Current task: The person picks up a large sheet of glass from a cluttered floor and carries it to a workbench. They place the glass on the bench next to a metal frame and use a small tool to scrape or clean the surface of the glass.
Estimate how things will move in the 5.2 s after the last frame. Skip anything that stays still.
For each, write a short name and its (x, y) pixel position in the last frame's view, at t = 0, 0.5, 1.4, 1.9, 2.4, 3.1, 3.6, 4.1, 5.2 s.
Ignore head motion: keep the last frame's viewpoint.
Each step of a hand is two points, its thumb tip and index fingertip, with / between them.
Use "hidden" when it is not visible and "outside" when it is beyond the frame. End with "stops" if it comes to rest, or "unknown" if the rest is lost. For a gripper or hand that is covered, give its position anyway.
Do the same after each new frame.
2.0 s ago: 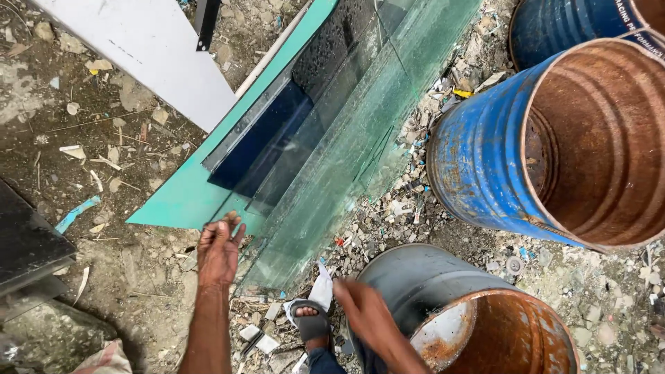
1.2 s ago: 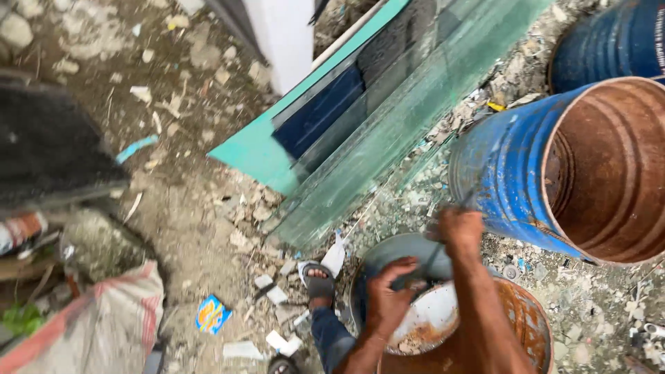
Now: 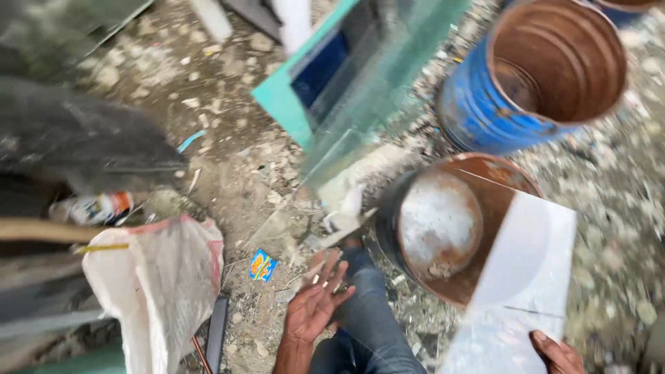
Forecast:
clear rectangular glass sheet: (426, 268) (476, 295) outside outside outside outside outside outside outside
left hand: (323, 288)/(324, 258) (397, 328)/(396, 300) outside/(652, 324) outside outside outside outside outside unknown
right hand: (538, 346)/(535, 334) outside outside outside outside outside outside outside outside

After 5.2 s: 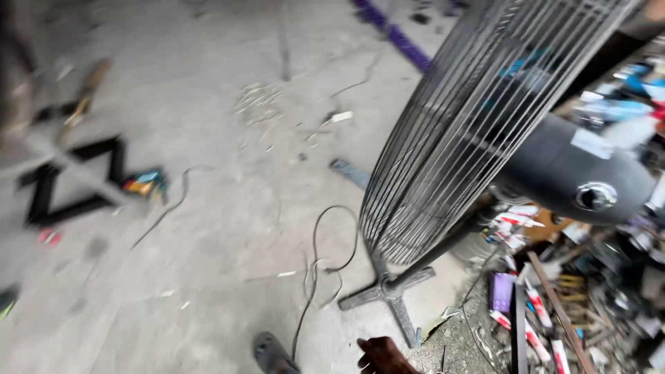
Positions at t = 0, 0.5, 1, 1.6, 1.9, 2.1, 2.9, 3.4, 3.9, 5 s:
clear rectangular glass sheet: (265, 338) (220, 234) (231, 134) (301, 59) (321, 37) (333, 32) (420, 14) outside outside outside
right hand: (359, 339)/(360, 354) (309, 264)/(305, 279) (314, 177)/(309, 190) (353, 96)/(343, 107) (357, 72)/(349, 81) (364, 70)/(357, 78) (453, 47)/(444, 52) (511, 13)/(502, 17) outside outside

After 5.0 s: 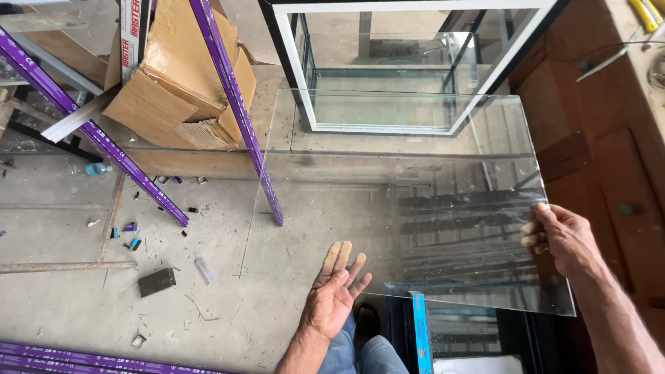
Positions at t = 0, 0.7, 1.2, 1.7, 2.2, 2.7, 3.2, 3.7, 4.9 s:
clear rectangular glass sheet: (400, 193) (397, 165) (407, 159) (411, 158) (408, 157) (403, 154) (402, 153) (400, 174) (283, 230)
left hand: (344, 276)/(336, 247) (347, 241)/(339, 217) (357, 236)/(348, 211) (362, 236)/(351, 211) (359, 235)/(349, 209) (357, 234)/(347, 208) (353, 231)/(345, 207) (354, 245)/(344, 219) (263, 266)/(268, 244)
right hand: (536, 205)/(531, 221) (527, 171)/(521, 182) (535, 165)/(527, 174) (536, 164)/(531, 179) (534, 163)/(530, 177) (532, 162)/(526, 172) (531, 160)/(525, 171) (525, 187)/(528, 202) (357, 241)/(365, 237)

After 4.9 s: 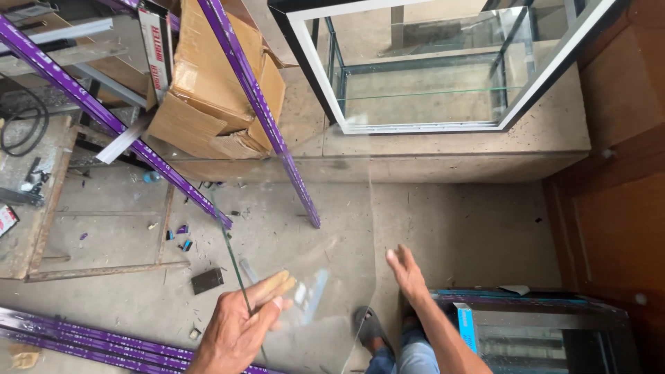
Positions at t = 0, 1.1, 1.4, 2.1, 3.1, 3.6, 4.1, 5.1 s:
clear rectangular glass sheet: (301, 260) (440, 335) (432, 350) (455, 352) (458, 279) (438, 231) (440, 228) (426, 198)
left hand: (279, 302)/(287, 274) (443, 236)/(404, 247) (508, 272)/(456, 270) (379, 363)/(330, 307) unknown

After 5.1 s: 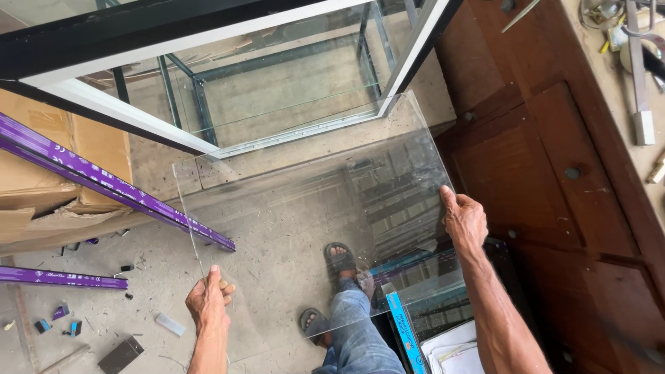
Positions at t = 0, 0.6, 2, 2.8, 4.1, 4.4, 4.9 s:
clear rectangular glass sheet: (324, 226) (333, 216) (323, 215) (327, 210) (316, 219) (318, 219) (330, 211)
left hand: (215, 268)/(222, 280) (218, 258)/(222, 276) (211, 254)/(215, 268) (216, 252)/(223, 263) (206, 257)/(213, 268) (208, 258)/(214, 268) (216, 256)/(223, 268)
right hand: (444, 186)/(449, 213) (443, 183)/(443, 211) (437, 183)/(436, 204) (439, 183)/(437, 202) (434, 183)/(435, 212) stops

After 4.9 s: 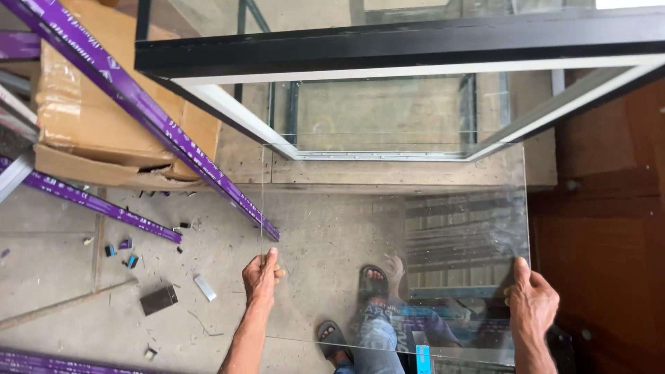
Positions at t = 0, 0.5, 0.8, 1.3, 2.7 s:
clear rectangular glass sheet: (395, 244) (394, 245) (389, 246) (367, 250) (383, 249)
right hand: (522, 259)/(508, 282) (517, 256)/(506, 281) (513, 257)/(502, 280) (509, 257)/(497, 288) (507, 258)/(497, 280)

